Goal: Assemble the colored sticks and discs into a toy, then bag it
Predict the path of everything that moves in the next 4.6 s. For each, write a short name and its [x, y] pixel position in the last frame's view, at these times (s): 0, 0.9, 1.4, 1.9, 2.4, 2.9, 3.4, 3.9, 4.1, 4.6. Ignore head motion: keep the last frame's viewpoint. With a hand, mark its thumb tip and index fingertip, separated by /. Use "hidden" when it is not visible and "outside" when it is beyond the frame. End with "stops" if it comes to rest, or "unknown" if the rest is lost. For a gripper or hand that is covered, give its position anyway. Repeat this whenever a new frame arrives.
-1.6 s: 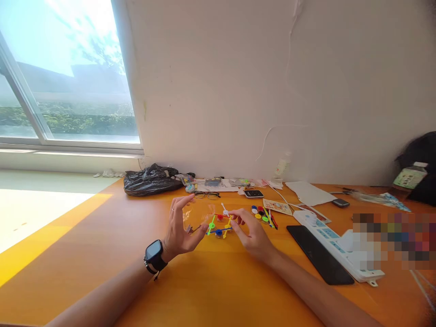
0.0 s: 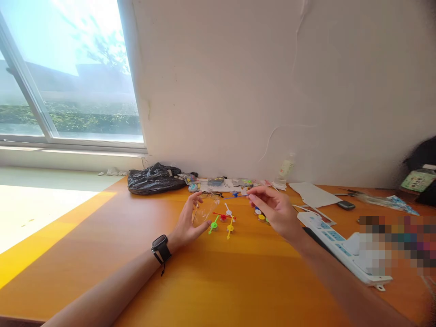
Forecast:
clear plastic zip bag: [203, 210] [207, 213] [207, 215] [208, 214] [208, 214] [206, 218] stops
white stick-and-disc toy: [228, 213] [228, 213] [228, 213] [229, 207] [226, 183] [211, 219] hidden hidden hidden hidden
green stick-and-disc toy: [214, 225] [214, 225] [214, 225] [214, 225] [214, 225] [214, 225] [214, 225] [215, 222] [220, 208] [216, 205]
left hand: [209, 220]/[204, 194] [210, 223]/[207, 198] [210, 223]/[209, 199] [213, 224]/[211, 201] [213, 223]/[211, 199] [214, 227]/[213, 200] [210, 224]/[210, 200] [209, 224]/[209, 200] stops
right hand: [249, 196]/[247, 195] [226, 193]/[218, 194] [228, 212]/[224, 210] [228, 210]/[236, 212] [233, 185]/[234, 188] [220, 212]/[214, 216] [226, 206]/[222, 206] [218, 222]/[219, 219] [224, 203]/[225, 205] [219, 197]/[217, 202]

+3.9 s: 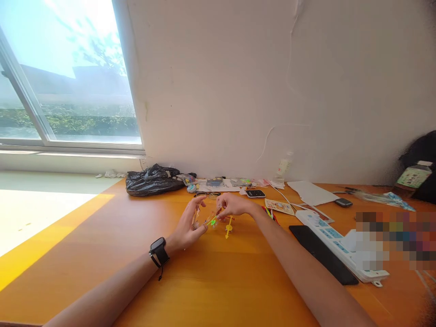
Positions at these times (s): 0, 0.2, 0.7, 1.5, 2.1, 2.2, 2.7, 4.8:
green stick-and-disc toy: [213, 222] [217, 207] [213, 204] [201, 215] [196, 220] stops
red stick-and-disc toy: [222, 217] [222, 217] [222, 217] [222, 217] [222, 217] [222, 217] [222, 217] [203, 224]
right hand: [217, 222]/[217, 219] [222, 203]/[223, 204] [217, 197]/[215, 201] [208, 211]/[203, 216] [210, 214]/[210, 217] [211, 212]/[210, 215] [221, 192]/[222, 195] [226, 203]/[226, 205]

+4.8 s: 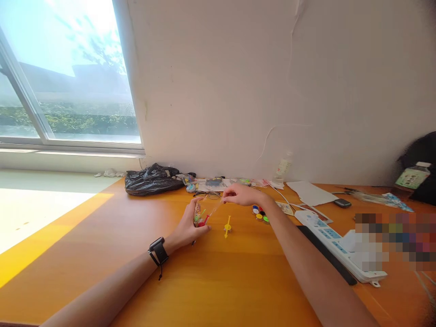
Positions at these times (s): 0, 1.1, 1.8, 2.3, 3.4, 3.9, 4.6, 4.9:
clear plastic zip bag: [206, 212] [208, 211] [204, 211] [202, 212] [210, 220] [213, 227] [212, 224] [211, 210]
black stick-and-disc toy: hidden hidden hidden hidden [211, 227] [214, 236] [214, 232] [211, 223]
green stick-and-disc toy: [198, 219] [198, 220] hidden hidden hidden [209, 228] [208, 226] [209, 224]
red stick-and-disc toy: [202, 223] [203, 224] [203, 221] [204, 218] [216, 219] [221, 227] [221, 223] [220, 216]
yellow stick-and-disc toy: [228, 227] [219, 184] [208, 207] [200, 213] [203, 217] [203, 215] [203, 213] [203, 212]
right hand: [225, 203]/[225, 205] [228, 186]/[230, 188] [219, 205]/[213, 208] [212, 205]/[212, 209] [218, 212]/[217, 213] [218, 209]/[217, 210] [216, 204]/[216, 206] [219, 197]/[217, 199]

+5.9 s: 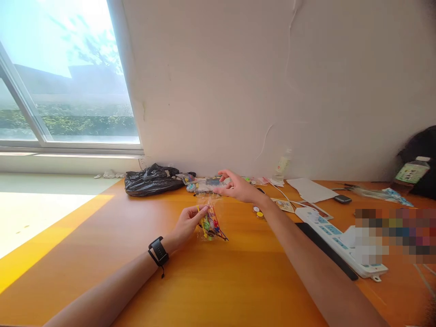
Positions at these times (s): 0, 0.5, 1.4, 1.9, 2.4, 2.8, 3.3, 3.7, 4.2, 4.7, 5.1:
clear plastic zip bag: [211, 222] [218, 241] [223, 245] [220, 244] [225, 244] [220, 247] [221, 246] [222, 244] [221, 255] [218, 258] [221, 254]
black stick-and-disc toy: [215, 242] [217, 252] [224, 258] [219, 257] [225, 257] [221, 259] [221, 256] [222, 253] [221, 265] [217, 268] [221, 264]
blue stick-and-disc toy: [222, 238] [225, 248] [231, 252] [228, 252] [232, 252] [228, 254] [228, 251] [229, 249] [229, 261] [226, 266] [229, 259]
green stick-and-disc toy: [208, 224] [214, 242] [219, 247] [215, 245] [220, 246] [216, 248] [217, 245] [218, 243] [218, 253] stops
red stick-and-disc toy: [215, 223] [226, 240] [231, 245] [228, 244] [233, 245] [229, 246] [230, 243] [231, 241] [232, 251] [230, 257] [231, 250]
yellow stick-and-disc toy: [205, 232] [208, 237] [212, 243] [209, 241] [214, 244] [210, 243] [211, 241] [211, 239] [212, 247] stops
left hand: [210, 208]/[216, 217] [216, 214]/[221, 226] [213, 218]/[214, 218] [216, 220]/[212, 216] [217, 221]/[217, 223] [216, 222]/[215, 224] [218, 223]/[213, 226] [213, 220]/[214, 225] [222, 230]/[218, 224] [222, 232]/[215, 239] [221, 229]/[213, 237]
right hand: [215, 194]/[214, 185] [229, 218]/[229, 224] [234, 217]/[231, 218] [229, 219]/[230, 213] [231, 220]/[227, 217] [232, 219]/[227, 223] [227, 222]/[229, 223] [233, 220]/[233, 222] [223, 229]/[226, 236] [223, 232]/[226, 238] [228, 229]/[234, 233]

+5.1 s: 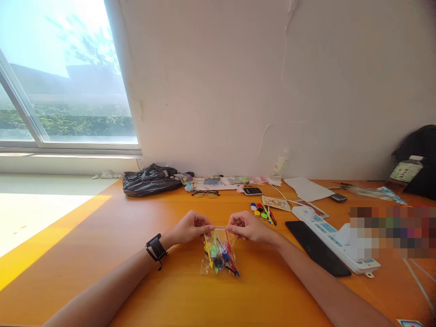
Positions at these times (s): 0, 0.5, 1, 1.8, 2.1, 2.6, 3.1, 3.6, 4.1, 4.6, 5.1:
clear plastic zip bag: [219, 252] [222, 252] [222, 261] [237, 177] [238, 180] stops
black stick-and-disc toy: [218, 262] [222, 262] [223, 271] hidden hidden hidden hidden hidden hidden hidden hidden
blue stick-and-disc toy: [226, 257] [229, 258] [231, 268] hidden hidden hidden hidden hidden hidden hidden hidden
green stick-and-disc toy: [214, 251] [217, 250] [219, 258] hidden hidden hidden hidden hidden hidden hidden hidden
red stick-and-disc toy: [228, 248] [231, 248] [234, 257] hidden hidden hidden hidden hidden hidden hidden hidden
yellow stick-and-disc toy: [208, 246] [211, 248] [213, 255] hidden hidden hidden hidden hidden hidden hidden hidden
bunch of colored discs: [259, 210] [259, 210] [259, 210] [259, 210] [259, 210] [255, 211] [251, 212] [247, 214] [243, 215] [227, 234] [225, 229]
bunch of colored sticks: [269, 214] [269, 214] [269, 214] [269, 214] [269, 214] hidden hidden hidden hidden hidden [242, 213]
left hand: [218, 228]/[210, 236] [217, 230]/[210, 238] [219, 232]/[214, 239] [207, 216]/[206, 210] [208, 219]/[208, 215] [211, 222]/[210, 224] [212, 224]/[211, 226] [213, 225]/[212, 228] [214, 225]/[214, 223] [226, 256]/[230, 219] [232, 267]/[240, 237]
right hand: [226, 228]/[231, 232] [227, 230]/[233, 233] [228, 236]/[231, 239] [243, 165]/[243, 166] [251, 181]/[251, 184] [252, 212]/[250, 202] [249, 214]/[248, 204] [247, 216]/[250, 202] [236, 221]/[239, 206] [234, 217]/[237, 202] [246, 219]/[245, 210]

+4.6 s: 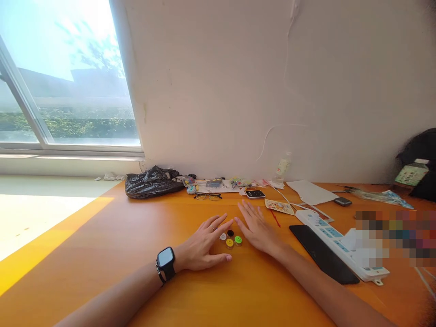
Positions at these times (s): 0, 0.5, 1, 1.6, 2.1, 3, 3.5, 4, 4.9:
bunch of colored discs: [230, 239] [228, 234] [230, 233] [219, 239] [215, 237] stops
bunch of colored sticks: hidden [245, 217] [237, 227] [240, 228] [242, 234] [242, 234] [242, 234] [242, 234] [247, 224]
red stick: [275, 219] hidden hidden [235, 217] [230, 221] [230, 221] [230, 221] [230, 221] [238, 216]
illustrated card: [279, 207] [279, 207] [279, 207] [279, 207] [279, 207] [263, 196] [277, 188] stops
left hand: [229, 261]/[233, 223] [235, 273]/[243, 242] [234, 265]/[245, 241] [224, 244]/[223, 239] [223, 239]/[221, 236] [222, 240]/[222, 237] [223, 240]/[222, 237] [223, 239]/[222, 237] [211, 221]/[217, 226]
right hand: [236, 221]/[239, 206] [248, 223]/[247, 213] [240, 222]/[236, 213] [238, 227]/[239, 223] [252, 219]/[251, 223] [273, 194]/[269, 198] [280, 190]/[276, 190] [253, 214]/[253, 216] [245, 223]/[239, 223]

